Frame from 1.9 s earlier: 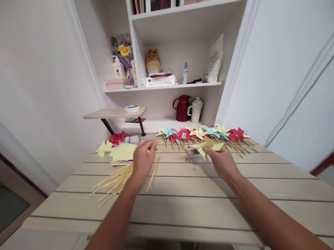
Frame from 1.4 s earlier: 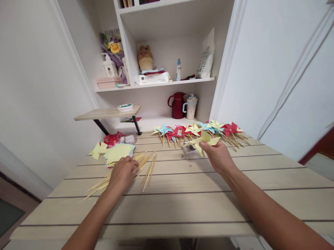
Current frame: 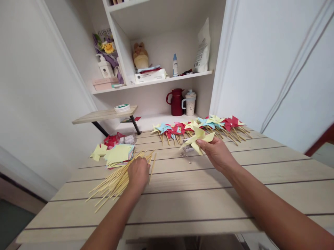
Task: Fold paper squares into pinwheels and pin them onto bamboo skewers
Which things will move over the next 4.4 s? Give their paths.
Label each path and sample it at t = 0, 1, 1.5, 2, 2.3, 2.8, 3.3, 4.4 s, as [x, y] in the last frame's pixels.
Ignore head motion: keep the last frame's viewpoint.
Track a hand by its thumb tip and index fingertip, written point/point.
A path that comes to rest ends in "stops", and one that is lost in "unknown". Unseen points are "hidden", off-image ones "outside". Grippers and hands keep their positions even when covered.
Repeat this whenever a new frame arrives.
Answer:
yellow paper pinwheel: [198, 138] [197, 139] [197, 139] [196, 139] [197, 138] [199, 137] [190, 140] [183, 165]
bamboo skewer: hidden hidden [147, 165] [148, 164] [167, 173] [169, 172] [174, 164] [166, 159]
left hand: [148, 165]/[146, 167] [149, 162]/[149, 165] [147, 163]/[148, 165] [149, 161]/[151, 163] [165, 170]/[167, 175] [172, 171]/[173, 174] [176, 163]/[176, 164] [170, 156]/[173, 156]
right hand: [196, 141]/[196, 137] [196, 141]/[196, 138] [197, 140]/[196, 139] [197, 141]/[196, 139] [198, 140]/[197, 137] [199, 140]/[199, 137] [192, 140]/[191, 141] [186, 160]/[181, 160]

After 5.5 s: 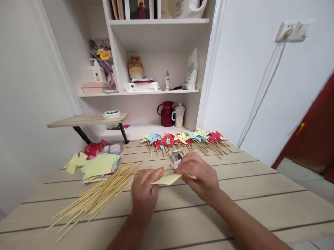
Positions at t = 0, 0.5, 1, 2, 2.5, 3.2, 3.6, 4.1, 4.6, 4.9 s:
yellow paper pinwheel: [172, 178] [173, 181] [173, 181] [174, 181] [175, 185] [176, 192] [174, 183] [173, 187] stops
bamboo skewer: [158, 173] [159, 174] [159, 176] [160, 179] [162, 183] [163, 185] [158, 178] [161, 179] stops
left hand: [154, 176]/[165, 170] [159, 176]/[165, 171] [160, 178]/[166, 173] [159, 182]/[169, 177] [160, 188]/[168, 179] [157, 195]/[172, 180] [151, 182]/[162, 176] [160, 181]/[169, 178] stops
right hand: [178, 174]/[175, 173] [181, 174]/[177, 175] [182, 173]/[178, 175] [182, 176]/[179, 177] [184, 180]/[178, 179] [184, 179]/[177, 178] [183, 178]/[177, 177] [189, 182]/[177, 179] [184, 180]/[178, 179] [184, 180]/[178, 180]

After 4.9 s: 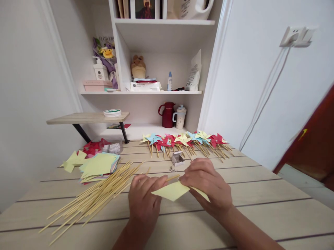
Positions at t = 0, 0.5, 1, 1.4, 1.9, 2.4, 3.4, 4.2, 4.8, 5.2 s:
yellow paper pinwheel: [177, 190] [178, 190] [177, 191] [177, 191] [178, 192] [177, 193] [184, 191] [178, 181] [153, 160] [150, 155]
bamboo skewer: [162, 183] [164, 183] [163, 182] [163, 182] [163, 182] [163, 182] [168, 188] [163, 180] [158, 181] [155, 181]
left hand: [161, 183]/[169, 180] [160, 185]/[170, 181] [162, 184]/[169, 180] [162, 185]/[172, 180] [161, 185]/[170, 181] [163, 185]/[170, 180] [161, 194]/[170, 187] [162, 183]/[169, 184] [153, 169]/[154, 166] [158, 164]/[156, 164]
right hand: [187, 184]/[181, 183] [188, 183]/[182, 183] [188, 186]/[181, 184] [188, 186]/[181, 184] [190, 185]/[181, 184] [189, 185]/[181, 185] [188, 188]/[184, 182] [182, 177]/[178, 176] [183, 154]/[177, 156] [157, 182]/[157, 174]

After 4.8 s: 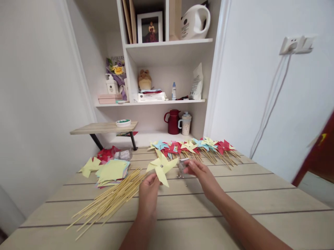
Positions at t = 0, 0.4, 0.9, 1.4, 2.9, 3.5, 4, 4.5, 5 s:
yellow paper pinwheel: [162, 166] [159, 162] [162, 162] [164, 165] [152, 158] [181, 131] [194, 132] [187, 133] [178, 125]
bamboo skewer: [167, 186] [164, 186] [167, 187] [169, 190] [167, 179] [191, 154] [203, 148] [198, 149] [188, 142]
left hand: [162, 175]/[163, 172] [167, 170]/[165, 170] [169, 169]/[165, 172] [170, 172]/[169, 176] [163, 170]/[165, 168] [168, 172]/[168, 173] [169, 174]/[170, 174] [173, 175]/[172, 175] [174, 175]/[176, 177]
right hand: [190, 161]/[184, 163] [167, 187]/[165, 180] [169, 200]/[169, 191] [167, 193]/[171, 196] [172, 190]/[174, 193] [194, 160]/[195, 165] [204, 155]/[204, 159] [200, 154]/[201, 159] [190, 150]/[191, 153]

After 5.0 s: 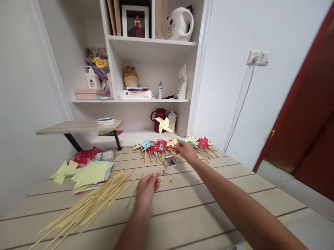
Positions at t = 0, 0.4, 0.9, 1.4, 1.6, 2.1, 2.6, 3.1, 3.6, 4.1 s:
yellow paper pinwheel: [163, 124] [158, 129] [157, 135] [162, 137] [161, 141] [159, 145] stops
bamboo skewer: [172, 140] [164, 145] [164, 150] [171, 149] [169, 152] hidden hidden hidden hidden hidden
left hand: [159, 173]/[160, 175] [161, 174]/[162, 177] [161, 175]/[163, 177] [162, 176]/[165, 178] [163, 177]/[166, 179] [170, 189]/[174, 195] [170, 190]/[174, 194] [171, 189]/[174, 194] [170, 190]/[175, 194] [172, 192]/[175, 196]
right hand: [174, 148]/[175, 151] [166, 151]/[169, 156] [165, 156]/[167, 161] [175, 154]/[176, 157] [172, 157]/[174, 159] [171, 156]/[173, 162] [178, 153]/[177, 158] [177, 161]/[174, 161] [175, 162]/[172, 163] [184, 155]/[182, 153]

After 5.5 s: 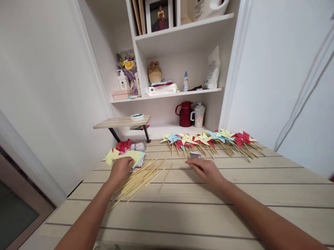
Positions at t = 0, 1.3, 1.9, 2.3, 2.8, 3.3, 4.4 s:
yellow paper square: [130, 157] [191, 161] [187, 163] [182, 157] [187, 160] [185, 164] [174, 160]
left hand: [132, 162]/[134, 162] [175, 157]/[183, 160] [178, 159]/[184, 159] [178, 160]/[178, 156] [181, 161]/[183, 160] [184, 163]/[185, 159] [174, 159]/[175, 154]
right hand: [192, 165]/[185, 165] [196, 154]/[197, 156] [196, 163]/[193, 165] [201, 150]/[194, 144] [195, 158]/[194, 146] [194, 160]/[192, 149] [185, 173]/[180, 169]

